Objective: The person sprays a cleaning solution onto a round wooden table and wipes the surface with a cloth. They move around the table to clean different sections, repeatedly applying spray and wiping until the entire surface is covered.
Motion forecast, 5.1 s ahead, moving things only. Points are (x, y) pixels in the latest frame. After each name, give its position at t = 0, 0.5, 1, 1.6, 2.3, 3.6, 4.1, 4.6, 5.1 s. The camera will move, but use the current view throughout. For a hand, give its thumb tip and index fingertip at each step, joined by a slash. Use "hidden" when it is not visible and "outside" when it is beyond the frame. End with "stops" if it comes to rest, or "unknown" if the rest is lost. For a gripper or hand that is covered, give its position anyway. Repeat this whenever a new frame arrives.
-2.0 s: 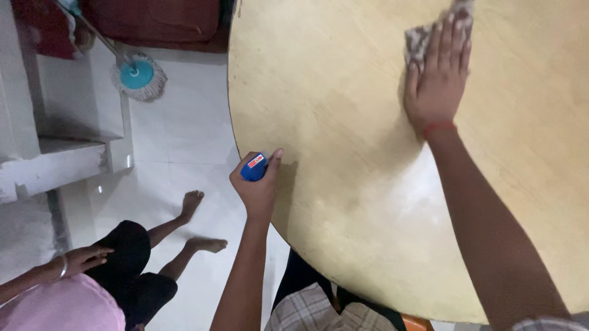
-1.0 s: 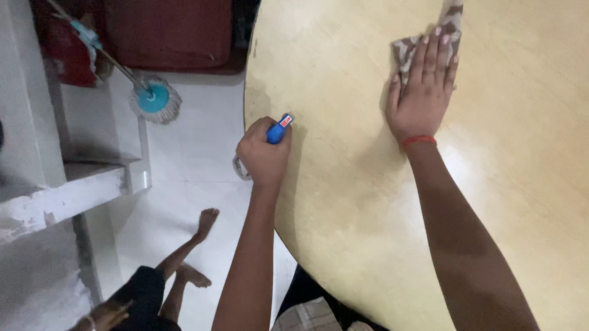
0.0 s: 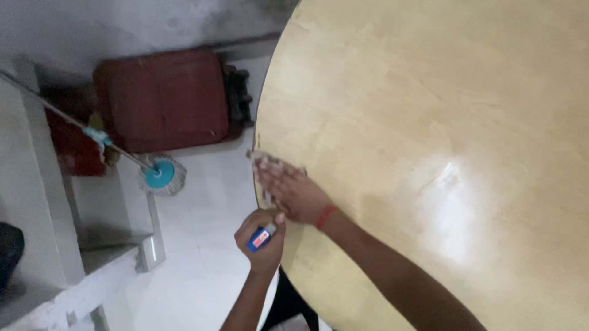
spray bottle with blue nozzle: (262, 235) (269, 155) (270, 151) (269, 150) (340, 139) (330, 37) (355, 36) (366, 39) (366, 46)
brown and white patterned cloth: (275, 176) (414, 98) (345, 77) (339, 140) (445, 32) (379, 45) outside (403, 32) (413, 19)
left hand: (284, 215)/(275, 221) (290, 140)/(278, 146) (286, 135)/(279, 134) (284, 135)/(278, 136) (364, 136)/(370, 119) (365, 43)/(342, 53) (386, 33)/(373, 29) (400, 35)/(384, 37) (398, 43)/(379, 46)
right hand: (276, 201)/(257, 171) (387, 120)/(413, 90) (330, 107)/(334, 68) (321, 165)/(326, 132) (413, 55)/(442, 20) (356, 73)/(372, 32) (519, 3)/outside (379, 64)/(392, 22) outside

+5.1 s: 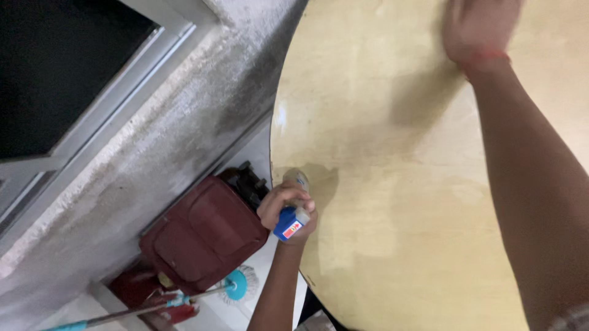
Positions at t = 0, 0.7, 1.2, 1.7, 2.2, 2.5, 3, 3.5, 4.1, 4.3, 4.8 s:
spray bottle with blue nozzle: (292, 213) (282, 188) (283, 183) (273, 185) (224, 177) (230, 90) outside outside (234, 31) (235, 29) (213, 26)
brown and white patterned cloth: (313, 121) (313, 96) (531, 91) (341, 122) outside (403, 37) (399, 37) (402, 37) (318, 62) outside outside
left hand: (313, 192)/(302, 197) (293, 175)/(285, 178) (296, 167)/(286, 168) (283, 165)/(277, 167) (240, 162)/(238, 152) (236, 42)/(234, 59) outside outside (259, 17)/(249, 19) (257, 15)/(252, 5) (231, 5)/(228, 7)
right hand: outside (313, 128)/(307, 94) (498, 109)/(531, 82) (330, 160)/(329, 122) outside (369, 57)/(401, 24) (369, 61)/(397, 26) (371, 57)/(402, 24) (298, 88)/(310, 46) (292, 7)/outside outside

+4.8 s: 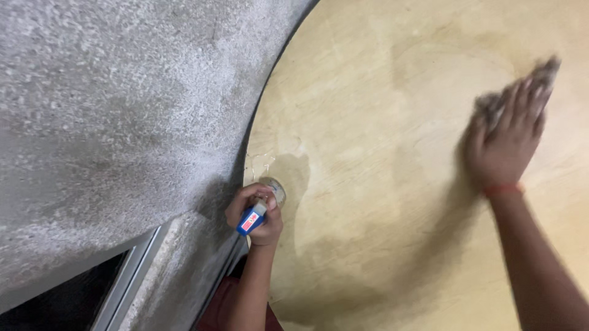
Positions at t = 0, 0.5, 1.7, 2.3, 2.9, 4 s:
spray bottle with blue nozzle: (259, 210) (268, 210) (260, 219) (266, 216) (268, 227) (276, 202)
brown and white patterned cloth: (520, 97) (328, 90) (559, 149) (381, 248) (485, 81) (532, 122)
left hand: (271, 194)/(266, 187) (277, 197)/(271, 189) (269, 206)/(262, 199) (279, 202)/(269, 196) (286, 208)/(277, 204) (297, 183)/(286, 177)
right hand: (480, 116)/(517, 83) (326, 117)/(318, 83) (527, 160)/(552, 137) (366, 272)/(370, 239) (453, 95)/(477, 66) (492, 139)/(533, 117)

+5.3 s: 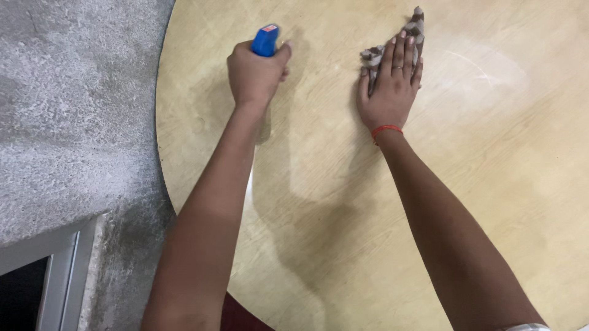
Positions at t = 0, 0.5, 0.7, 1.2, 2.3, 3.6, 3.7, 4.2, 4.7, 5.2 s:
spray bottle with blue nozzle: (264, 57) (243, 101) (248, 114) (223, 117) (210, 123) (204, 130) (203, 133) (389, 244) (471, 239) (489, 292)
brown and white patterned cloth: (397, 51) (370, 60) (294, 77) (440, 49) (416, 149) (391, 100) (451, 92) (503, 280) (513, 282) (545, 310)
left hand: (290, 42)/(281, 58) (253, 75)/(253, 94) (257, 93)/(263, 107) (233, 94)/(232, 103) (214, 104)/(210, 109) (199, 108)/(191, 112) (197, 111)/(194, 116) (416, 237)/(402, 240) (495, 237)/(474, 239) (534, 288)/(503, 279)
right hand: (366, 69)/(395, 35) (343, 86)/(359, 47) (288, 113)/(276, 77) (414, 72)/(441, 37) (394, 175)/(419, 139) (372, 131)/(387, 90) (420, 120)/(447, 80) (472, 295)/(504, 268) (477, 298)/(516, 273) outside/(543, 298)

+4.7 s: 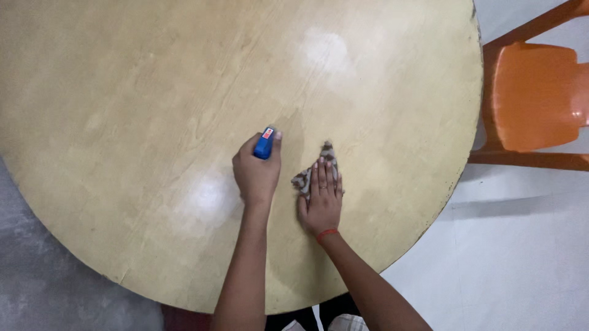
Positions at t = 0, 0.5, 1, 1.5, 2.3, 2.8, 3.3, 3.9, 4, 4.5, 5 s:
spray bottle with blue nozzle: (264, 146) (293, 183) (281, 199) (275, 220) (279, 267) (280, 267) (277, 272) (279, 283) (280, 280) (280, 287) (296, 275)
brown and white patterned cloth: (319, 172) (342, 182) (346, 169) (249, 176) (331, 174) (467, 47) (372, 229) (461, 52) (459, 103) (350, 196) (420, 87)
left hand: (277, 138)/(268, 146) (316, 167)/(302, 170) (300, 179)/(293, 190) (283, 203)/(276, 208) (283, 254)/(283, 252) (277, 260)/(276, 249) (270, 261)/(270, 255) (272, 274)/(272, 266) (274, 272)/(274, 266) (272, 281)/(269, 270) (285, 276)/(282, 269)
right hand: (303, 195)/(318, 164) (332, 208)/(337, 174) (334, 196)/(341, 162) (262, 205)/(235, 183) (327, 204)/(321, 169) (450, 69)/(460, 35) (377, 250)/(354, 229) (442, 73)/(453, 42) (445, 123)/(452, 92) (367, 197)/(340, 189) (450, 109)/(424, 97)

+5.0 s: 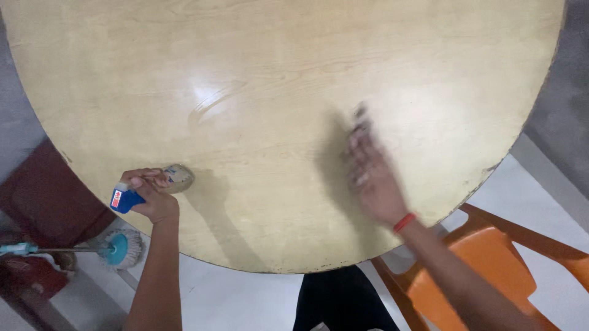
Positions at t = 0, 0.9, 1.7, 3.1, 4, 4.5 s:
spray bottle with blue nozzle: (147, 189) (302, 206) (372, 270) (369, 237) (372, 236) (359, 239)
brown and white patterned cloth: (362, 143) (441, 173) (445, 227) (435, 194) (488, 118) (392, 112)
left hand: (134, 180)/(143, 178) (321, 194)/(310, 198) (382, 222)/(373, 231) (380, 219)/(370, 226) (396, 215)/(357, 218) (368, 221)/(350, 227)
right hand: (365, 177)/(361, 154) (418, 188)/(440, 161) (442, 258)/(425, 227) (434, 227)/(410, 198) (461, 153)/(455, 113) (389, 151)/(370, 118)

